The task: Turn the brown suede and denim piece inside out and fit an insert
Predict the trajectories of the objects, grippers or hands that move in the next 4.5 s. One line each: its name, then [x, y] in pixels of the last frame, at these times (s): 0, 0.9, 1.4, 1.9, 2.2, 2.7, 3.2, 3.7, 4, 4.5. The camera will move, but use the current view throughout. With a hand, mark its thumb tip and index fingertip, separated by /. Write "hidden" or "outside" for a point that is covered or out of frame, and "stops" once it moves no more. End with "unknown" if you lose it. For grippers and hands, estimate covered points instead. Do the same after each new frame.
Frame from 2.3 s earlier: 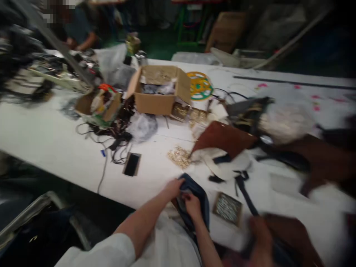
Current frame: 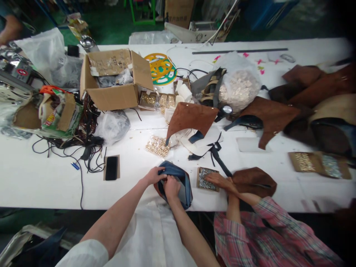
brown suede and denim piece: [175, 184] [177, 185] [173, 188] [173, 193] [173, 196] [172, 201] [173, 201] [175, 207] [179, 209] [184, 220]
gray rectangular insert: [181, 191] hidden hidden hidden [174, 194] [173, 196] [172, 198] hidden hidden hidden
left hand: [166, 175]/[165, 168] [163, 175]/[165, 173] [149, 170]/[152, 176] [150, 170]/[153, 178] [156, 170]/[160, 176] [169, 175]/[171, 181] [169, 173]/[173, 176] [175, 188]/[181, 186] [178, 196]/[185, 189] [178, 200]/[195, 195]
right hand: [168, 178]/[167, 179] [162, 172]/[157, 166] [161, 180]/[158, 175] unknown

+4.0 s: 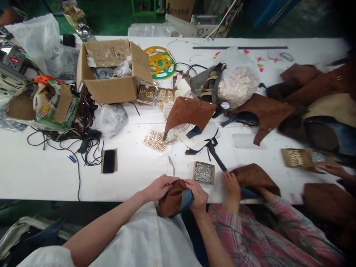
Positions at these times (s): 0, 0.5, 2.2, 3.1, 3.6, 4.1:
brown suede and denim piece: [175, 198] [179, 206] [179, 238] [166, 205] [165, 193] [166, 188]
left hand: [174, 186]/[181, 180] [173, 188]/[190, 184] [159, 204]/[167, 196] [158, 191]/[162, 191] [156, 183]/[154, 187] [159, 172]/[158, 171]
right hand: [188, 189]/[184, 186] [193, 195]/[190, 195] [204, 230]/[207, 227] [188, 192]/[184, 180] [181, 183]/[178, 179] [182, 182]/[180, 175]

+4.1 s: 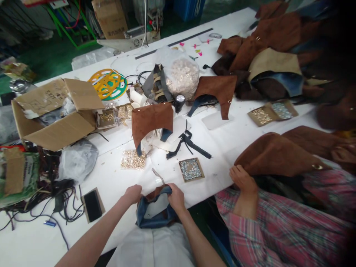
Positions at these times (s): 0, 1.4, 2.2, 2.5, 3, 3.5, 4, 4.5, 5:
brown suede and denim piece: [156, 208] [157, 206] [155, 213] [151, 218] [146, 222] [144, 224] [152, 210] [157, 205] [156, 213]
gray rectangular insert: [156, 207] [158, 205] hidden hidden hidden hidden hidden [156, 200] [152, 205]
right hand: [171, 192]/[167, 186] [172, 191]/[168, 184] [171, 205]/[165, 198] [166, 207]/[160, 201] [161, 211]/[155, 205] [159, 209]/[153, 200] [168, 192]/[165, 186] [170, 190]/[173, 183] [179, 203]/[174, 193]

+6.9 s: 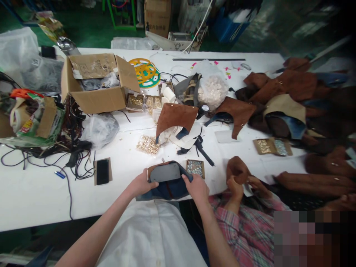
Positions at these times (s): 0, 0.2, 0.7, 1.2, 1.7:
brown suede and denim piece: [166, 183] [167, 181] [170, 176] [174, 176] [170, 184]
left hand: [157, 184]/[149, 170] [155, 187]/[154, 175] [159, 185]/[163, 179] [163, 182]/[161, 171] [158, 196]/[155, 188]
right hand: [185, 174]/[191, 177] [180, 177]/[179, 170] [161, 177]/[165, 172] unknown

